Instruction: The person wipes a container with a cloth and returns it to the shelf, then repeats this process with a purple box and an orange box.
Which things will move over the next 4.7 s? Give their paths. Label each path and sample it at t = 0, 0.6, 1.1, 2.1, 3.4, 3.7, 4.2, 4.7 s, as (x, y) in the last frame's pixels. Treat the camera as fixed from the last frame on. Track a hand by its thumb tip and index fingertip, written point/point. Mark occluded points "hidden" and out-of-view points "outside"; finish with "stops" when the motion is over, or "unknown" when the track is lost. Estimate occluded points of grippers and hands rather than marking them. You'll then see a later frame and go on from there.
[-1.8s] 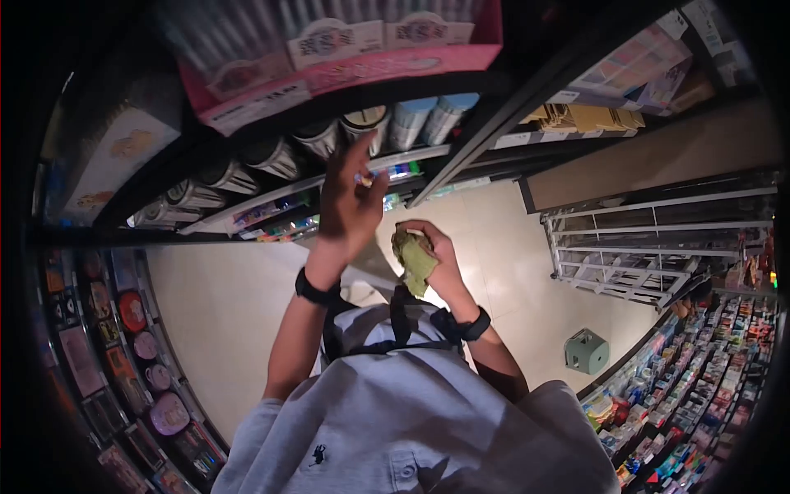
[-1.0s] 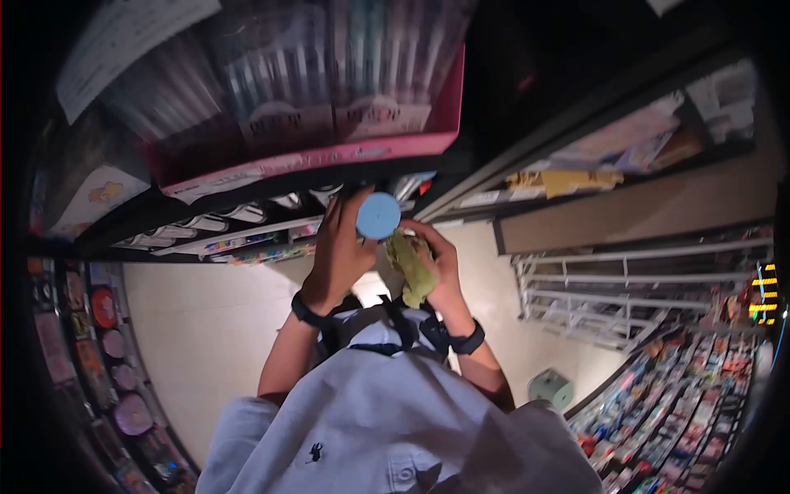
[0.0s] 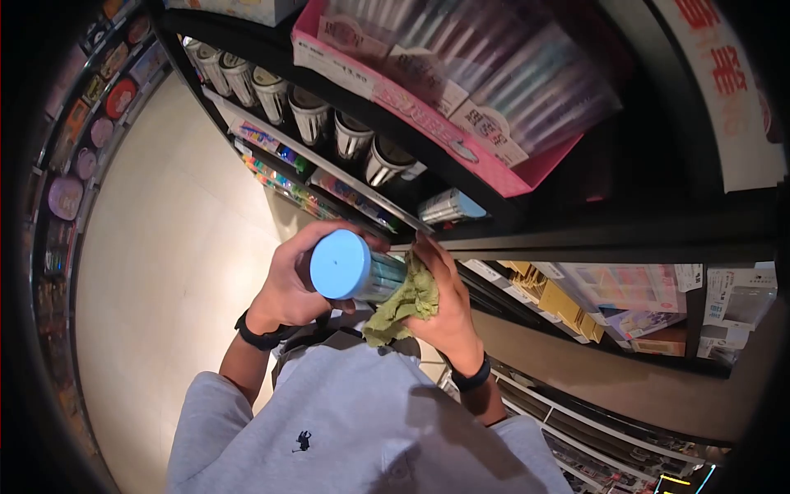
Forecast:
green cloth: (409, 303) (361, 322) (385, 317) (385, 286) (409, 252) (417, 244) (422, 240) (407, 232)
clear tube container with blue lid: (360, 270) (329, 279) (375, 281) (355, 237) (426, 199) (432, 197) (429, 189) (418, 189)
left hand: (354, 297)/(360, 230) (306, 306)/(357, 249) (355, 299)/(379, 230) (352, 260)/(356, 205) (395, 217)/(406, 178) (396, 230)/(413, 177) (405, 233)/(409, 168) (390, 233)/(403, 182)
right hand: (392, 312)/(411, 247) (340, 326)/(359, 261) (338, 293)/(402, 259) (377, 283)/(397, 255) (407, 250)/(414, 226) (406, 235)/(431, 215) (410, 234)/(437, 199) (395, 234)/(409, 210)

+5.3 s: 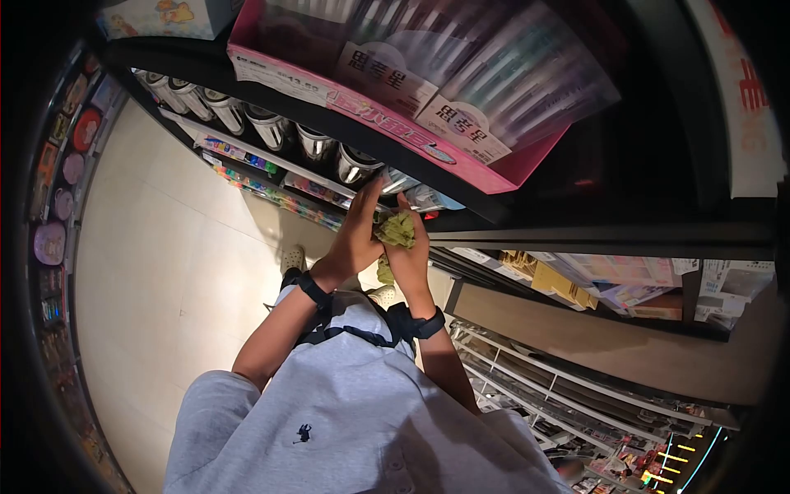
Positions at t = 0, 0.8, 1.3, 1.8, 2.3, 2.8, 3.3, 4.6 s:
green cloth: (395, 232) (422, 270) (454, 289) (376, 297) (374, 308) (422, 343) (410, 296) (424, 267)
clear tube container with blue lid: (432, 199) (459, 222) (426, 253) (321, 277) (335, 285) (385, 310) (348, 289) (442, 209)
left hand: (381, 234)/(380, 178) (412, 231)/(426, 206) (403, 273)/(411, 231) (330, 305)/(329, 238) (340, 314)/(349, 248) (371, 322)/(394, 245) (345, 294)/(357, 245) (411, 247)/(421, 190)
right hand: (386, 235)/(401, 197) (415, 272)/(437, 232) (454, 287)/(473, 248) (341, 303)/(405, 248) (342, 305)/(380, 254) (400, 356)/(376, 295) (402, 289)/(411, 278) (414, 255)/(447, 221)

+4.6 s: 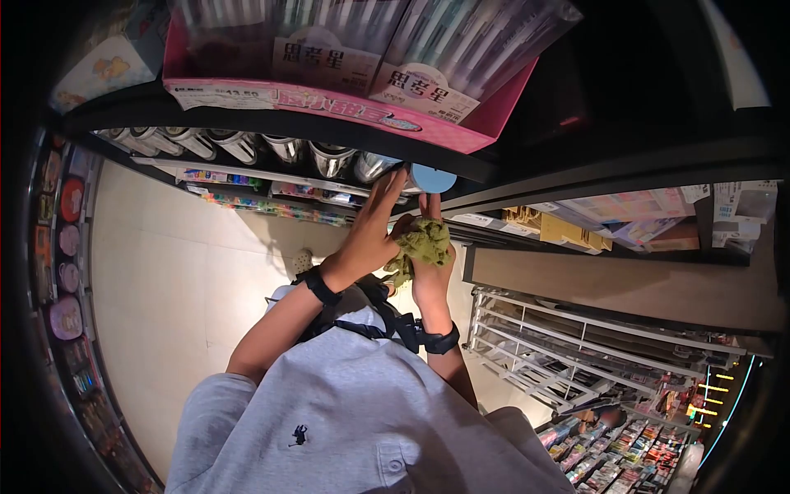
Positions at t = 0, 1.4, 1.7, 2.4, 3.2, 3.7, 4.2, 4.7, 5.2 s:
green cloth: (422, 245) (497, 282) (547, 289) (579, 270) (557, 340) (528, 340) (544, 334) (537, 313) (654, 271)
left hand: (406, 226)/(402, 167) (454, 287)/(463, 254) (524, 274)/(530, 245) (538, 269)/(535, 257) (448, 323)/(438, 316) (446, 341)/(434, 359) (471, 313)/(457, 317) (575, 266)/(577, 264) (621, 252)/(643, 217)
right hand: (409, 235)/(436, 192) (494, 273)/(504, 256) (550, 281)/(558, 265) (572, 269)/(581, 250) (556, 339)/(556, 328) (535, 335)/(525, 333) (551, 325)/(538, 325) (538, 312)/(532, 314) (651, 263)/(664, 246)

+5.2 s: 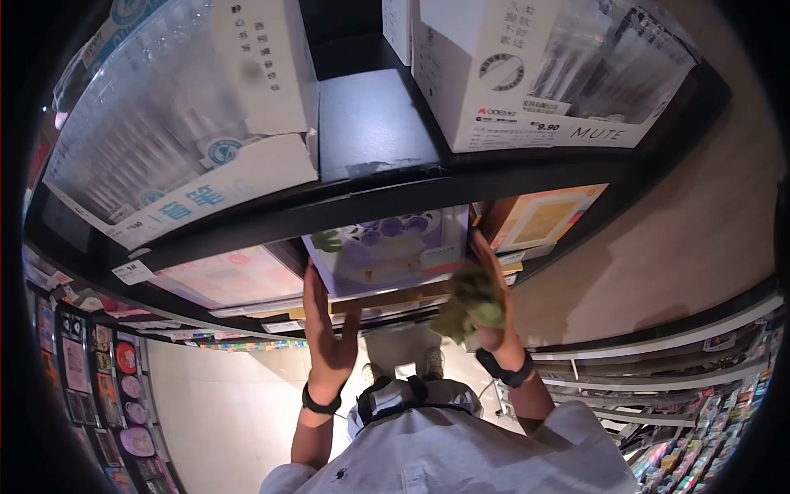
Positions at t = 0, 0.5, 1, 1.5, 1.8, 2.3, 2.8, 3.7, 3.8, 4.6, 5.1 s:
green cloth: (469, 303) (474, 306) (490, 339) (434, 358) (462, 329) (441, 344) (438, 355) (450, 359) (444, 361) (416, 367) (434, 361)
purple box with flower picture: (389, 251) (397, 259) (399, 332) (404, 354) (397, 360) (385, 369) (388, 379) (386, 384) (384, 385) (367, 372) (371, 377)
left hand: (353, 314)/(311, 265) (360, 308)/(311, 267) (362, 361)/(348, 342) (374, 373)/(362, 345) (375, 375)/(357, 349) (364, 379)/(348, 355) (372, 390)/(355, 369) (382, 382)/(370, 364) (385, 382)/(370, 360) (349, 383)/(335, 363) (346, 381)/(328, 366)
right hand: (457, 293)/(470, 248) (469, 304)/(465, 273) (483, 350)/(493, 314) (451, 392)/(432, 319) (458, 344)/(460, 309) (445, 361)/(446, 338) (445, 374)/(441, 358) (461, 371)/(459, 331) (447, 373)/(450, 338) (421, 377)/(411, 341) (436, 370)/(427, 338)

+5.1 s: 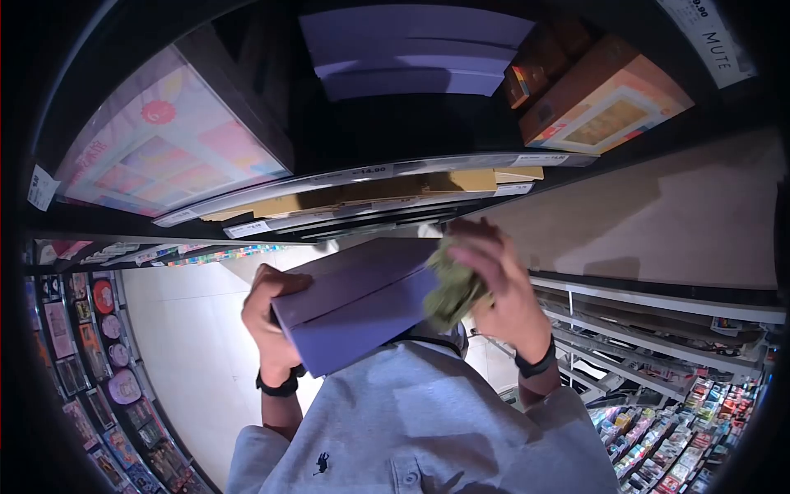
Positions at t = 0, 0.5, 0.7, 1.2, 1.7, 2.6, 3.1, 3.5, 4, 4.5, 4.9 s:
green cloth: (454, 282) (464, 292) (543, 263) (466, 235) (514, 234) (489, 176) (486, 189) (476, 168) (481, 174) (605, 198) (612, 196)
purple box with flower picture: (364, 303) (373, 311) (387, 320) (409, 343) (443, 308) (439, 84) (442, 93) (430, 81) stops
left hand: (328, 307)/(302, 285) (316, 304)/(305, 292) (308, 314)/(300, 295) (330, 308)/(314, 310) (378, 314)/(360, 315) (392, 166)/(291, 99) (388, 174)/(288, 112) (388, 162)/(290, 101) (387, 171)/(299, 112) (493, 204)/(506, 163) (560, 137)/(544, 86)
right hand: (453, 294)/(450, 249) (477, 302)/(470, 255) (519, 292)/(516, 245) (456, 265)/(452, 242) (506, 335)/(512, 314) (494, 169)/(505, 127) (492, 181)/(498, 145) (484, 163)/(486, 130) (488, 172)/(490, 137) (622, 197)/(615, 178) (628, 200)/(620, 180)

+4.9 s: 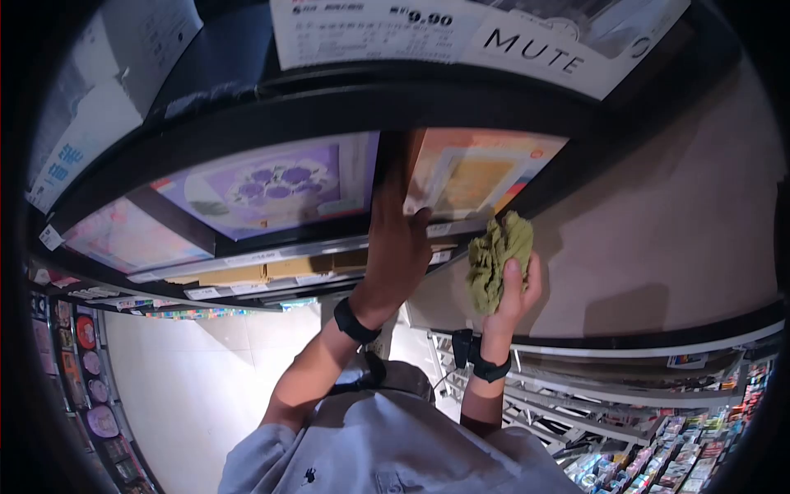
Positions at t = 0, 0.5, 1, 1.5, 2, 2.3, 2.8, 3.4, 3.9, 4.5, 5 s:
green cloth: (496, 258) (512, 281) (567, 329) (420, 346) (371, 377) (461, 304) (471, 285) (483, 261) (464, 251) (459, 250) (456, 249)
orange oil painting stick box: (479, 173) (497, 227) (420, 328) (311, 339) (313, 344) (335, 374) (451, 301) (482, 219) (481, 177) (466, 172) (468, 170)
left hand: (422, 211)/(396, 166) (400, 236)/(402, 192) (391, 344)/(355, 318) (325, 376)/(300, 343) (314, 377)/(291, 349) (324, 400)/(300, 364) (401, 318)/(401, 264) (420, 272)/(391, 211) (427, 265)/(382, 199) (422, 263)/(388, 196) (420, 265)/(384, 199)
right hand: (511, 260)/(510, 239) (525, 268)/(531, 238) (575, 348)/(593, 305) (402, 365)/(421, 341) (367, 392)/(371, 366) (465, 311)/(473, 295) (480, 333)/(500, 316) (511, 230)/(510, 226) (476, 234)/(495, 210) (467, 239)/(491, 211) (466, 241)/(483, 215)

